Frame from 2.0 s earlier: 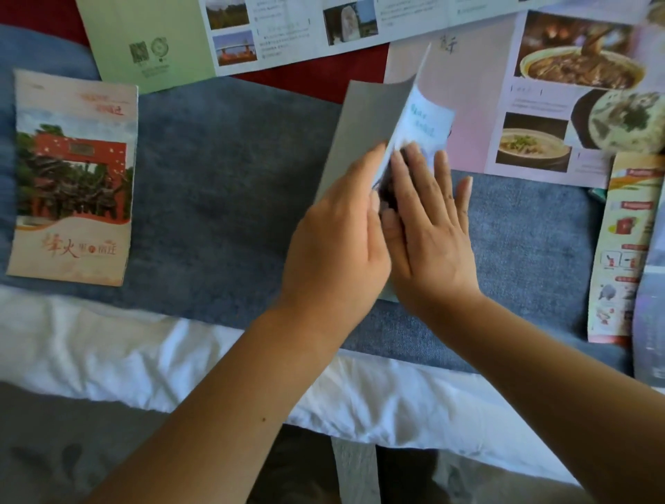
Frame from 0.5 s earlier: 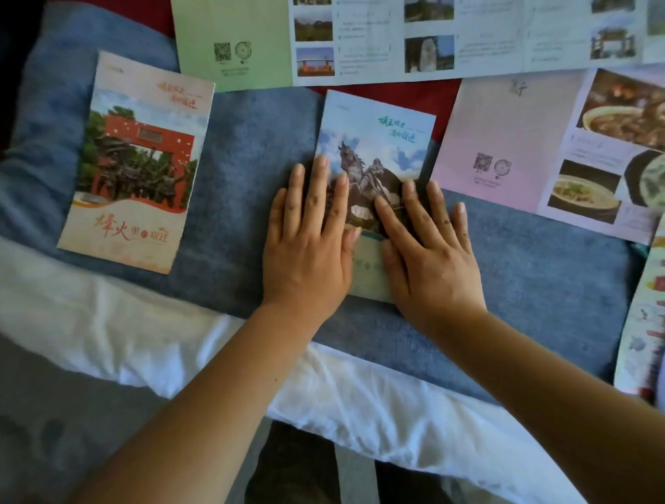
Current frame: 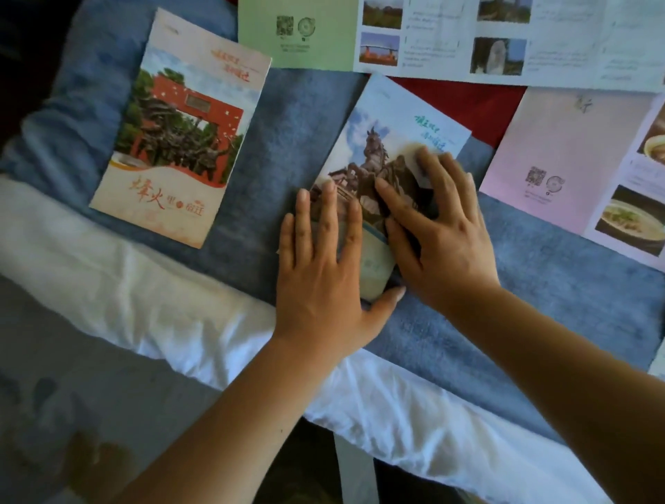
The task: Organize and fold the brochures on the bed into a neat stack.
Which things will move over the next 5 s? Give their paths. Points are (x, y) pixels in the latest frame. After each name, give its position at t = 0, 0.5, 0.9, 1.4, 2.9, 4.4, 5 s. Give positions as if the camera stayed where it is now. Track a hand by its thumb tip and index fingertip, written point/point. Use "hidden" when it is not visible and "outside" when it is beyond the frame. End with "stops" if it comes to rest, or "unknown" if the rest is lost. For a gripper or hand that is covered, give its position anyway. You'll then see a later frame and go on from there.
blue-green brochure with horse statue cover: (374, 189) (313, 145) (203, 119) (201, 130) (170, 134) stops
left hand: (398, 282)/(348, 198) (290, 245)/(257, 141) (200, 214)/(139, 142) (192, 197)/(154, 147) (421, 189)/(431, 130) outside (609, 187)/(612, 128)
right hand: (393, 215)/(388, 177) (311, 185)/(304, 140) (207, 152)/(186, 107) (205, 148)/(190, 109) (469, 158)/(501, 102) outside (599, 294)/(611, 246)

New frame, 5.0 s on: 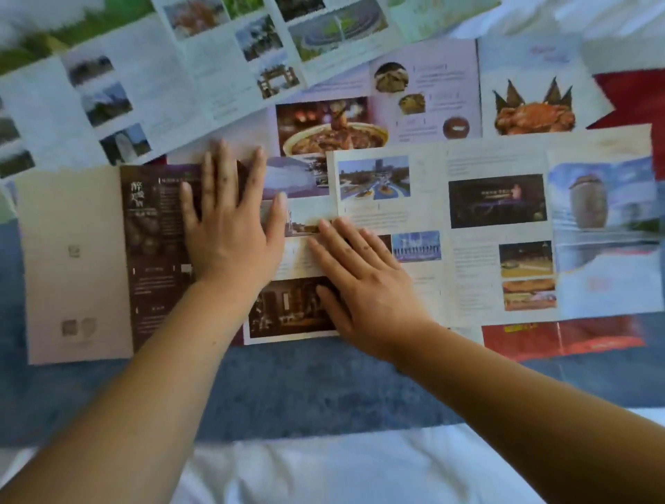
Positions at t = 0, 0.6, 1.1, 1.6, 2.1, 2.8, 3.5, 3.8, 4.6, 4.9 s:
beige brochure with wine jar building cover: (338, 247) (141, 293) (73, 303) (136, 294) (260, 266) (376, 250) (295, 270) (201, 280) (156, 291) (176, 288)
left hand: (278, 195)/(255, 148) (118, 288)/(68, 242) (81, 305)/(23, 266) (132, 307)/(73, 248) (200, 292)/(166, 218) (297, 264)/(260, 201) (229, 278)/(204, 230) (159, 295)/(128, 248) (147, 304)/(98, 249) (170, 300)/(131, 242)
right hand: (322, 284)/(318, 236) (175, 318)/(173, 263) (152, 301)/(150, 249) (192, 283)/(190, 243) (289, 260)/(287, 204) (348, 257)/(349, 205) (277, 282)/(277, 228) (217, 294)/(217, 238) (236, 275)/(237, 219) (236, 274)/(237, 218)

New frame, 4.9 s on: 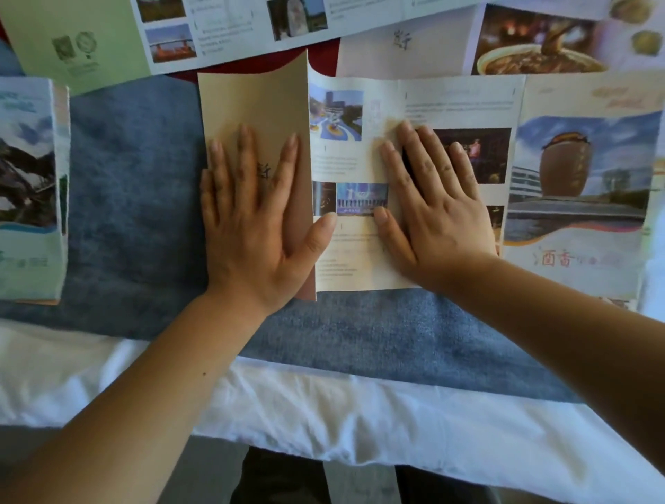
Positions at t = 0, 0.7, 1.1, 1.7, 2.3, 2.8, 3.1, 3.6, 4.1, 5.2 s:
beige brochure with wine jar building cover: (416, 185) (487, 181) (513, 181) (544, 194) (557, 196) (540, 202) (457, 211) (384, 205) (367, 199) (183, 191)
left hand: (328, 211)/(285, 136) (405, 211)/(364, 137) (457, 212)/(415, 134) (503, 220)/(472, 144) (523, 231)/(505, 160) (507, 235)/(495, 162) (435, 241)/(416, 170) (383, 236)/(344, 167) (371, 234)/(337, 168) (188, 233)/(167, 184)
right hand: (384, 201)/(399, 136) (498, 204)/(519, 143) (511, 202)/(527, 146) (572, 207)/(605, 152) (567, 207)/(601, 153) (552, 213)/(588, 158) (474, 218)/(506, 165) (406, 216)/(435, 159) (380, 208)/(398, 149) (200, 202)/(205, 140)

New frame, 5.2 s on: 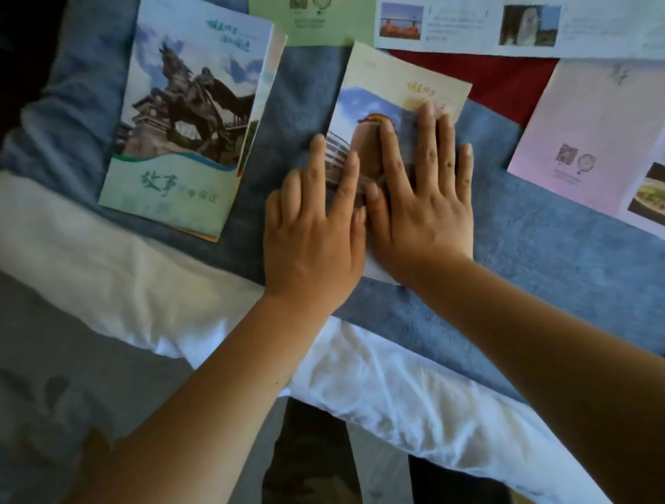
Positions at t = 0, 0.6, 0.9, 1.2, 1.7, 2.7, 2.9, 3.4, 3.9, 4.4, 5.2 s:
beige brochure with wine jar building cover: (384, 166) (383, 163) (382, 170) (383, 170) (246, 108) (180, 100) (191, 106) (206, 114) (192, 127) stops
green-yellow brochure with landscape and blossom photos: (488, 26) (488, 26) (488, 26) (488, 26) (488, 26) (488, 26) (488, 26) (488, 26) (488, 26) outside (664, 177)
left hand: (354, 206)/(346, 154) (367, 214)/(345, 154) (421, 236)/(351, 171) (439, 251)/(356, 168) (264, 217)/(234, 135) (231, 201)/(126, 89) (239, 199)/(172, 103) (224, 186)/(184, 127) (264, 102)/(221, 18) (551, 72)/outside (495, 309)/(462, 222)
right hand: (373, 179)/(395, 121) (387, 175)/(396, 119) (422, 163)/(419, 116) (419, 162)/(414, 119) (287, 131)/(275, 80) (176, 68)/(170, 32) (183, 72)/(179, 35) (208, 99)/(196, 53) (307, 55)/outside (621, 80)/(656, 25) (603, 309)/(595, 259)

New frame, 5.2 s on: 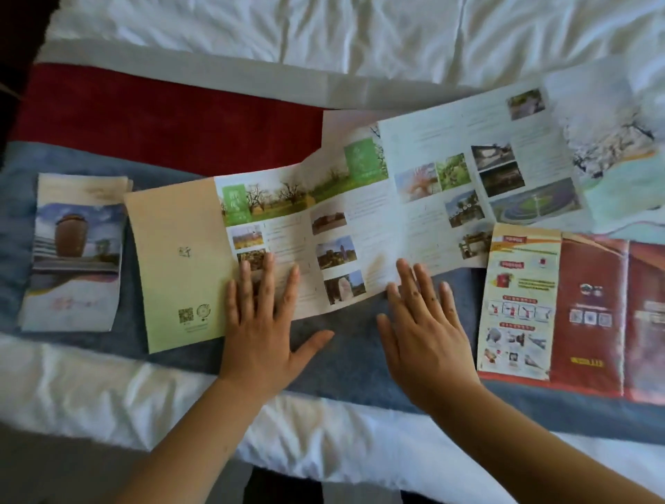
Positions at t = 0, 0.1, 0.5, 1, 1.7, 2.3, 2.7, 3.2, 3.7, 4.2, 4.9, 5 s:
green-yellow brochure with landscape and blossom photos: (395, 208) (390, 205) (403, 225) (423, 224) (423, 225) (437, 221) (441, 226) (456, 225) (446, 228) (371, 247) (371, 241) (368, 240)
left hand: (327, 331)/(293, 270) (318, 334)/(286, 276) (268, 310)/(246, 261) (244, 274)/(194, 235) (285, 286)/(242, 230) (326, 292)/(312, 230) (359, 287)/(340, 226) (407, 275)/(381, 224) (373, 249)/(365, 205) (259, 266)/(253, 222) (255, 256)/(221, 209) (261, 256)/(224, 209)
right hand: (382, 312)/(390, 273) (382, 301)/(383, 280) (327, 260)/(327, 218) (332, 266)/(346, 220) (357, 281)/(366, 226) (406, 274)/(435, 219) (406, 273)/(435, 218) (420, 264)/(435, 219) (393, 266)/(406, 222) (359, 253)/(367, 210) (365, 250)/(386, 204) (362, 249)/(382, 203)

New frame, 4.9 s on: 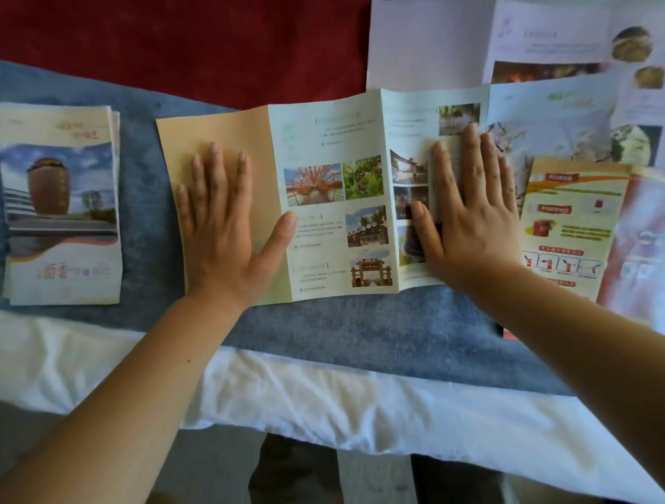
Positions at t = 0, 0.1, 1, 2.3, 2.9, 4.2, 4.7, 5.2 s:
green-yellow brochure with landscape and blossom photos: (390, 192) (389, 192) (432, 185) (456, 182) (418, 182) (452, 186) (452, 184) (392, 195)
left hand: (288, 211)/(238, 150) (295, 211)/(242, 150) (398, 197)/(337, 129) (443, 194)/(387, 119) (406, 197)/(354, 120) (465, 202)/(417, 127) (458, 202)/(415, 134) (385, 198)/(353, 147)
right hand: (420, 201)/(450, 141) (419, 200)/(446, 139) (408, 201)/(441, 141) (484, 200)/(510, 143) (424, 212)/(405, 161) (522, 178)/(528, 125) (520, 177)/(539, 114) (437, 180)/(458, 125)

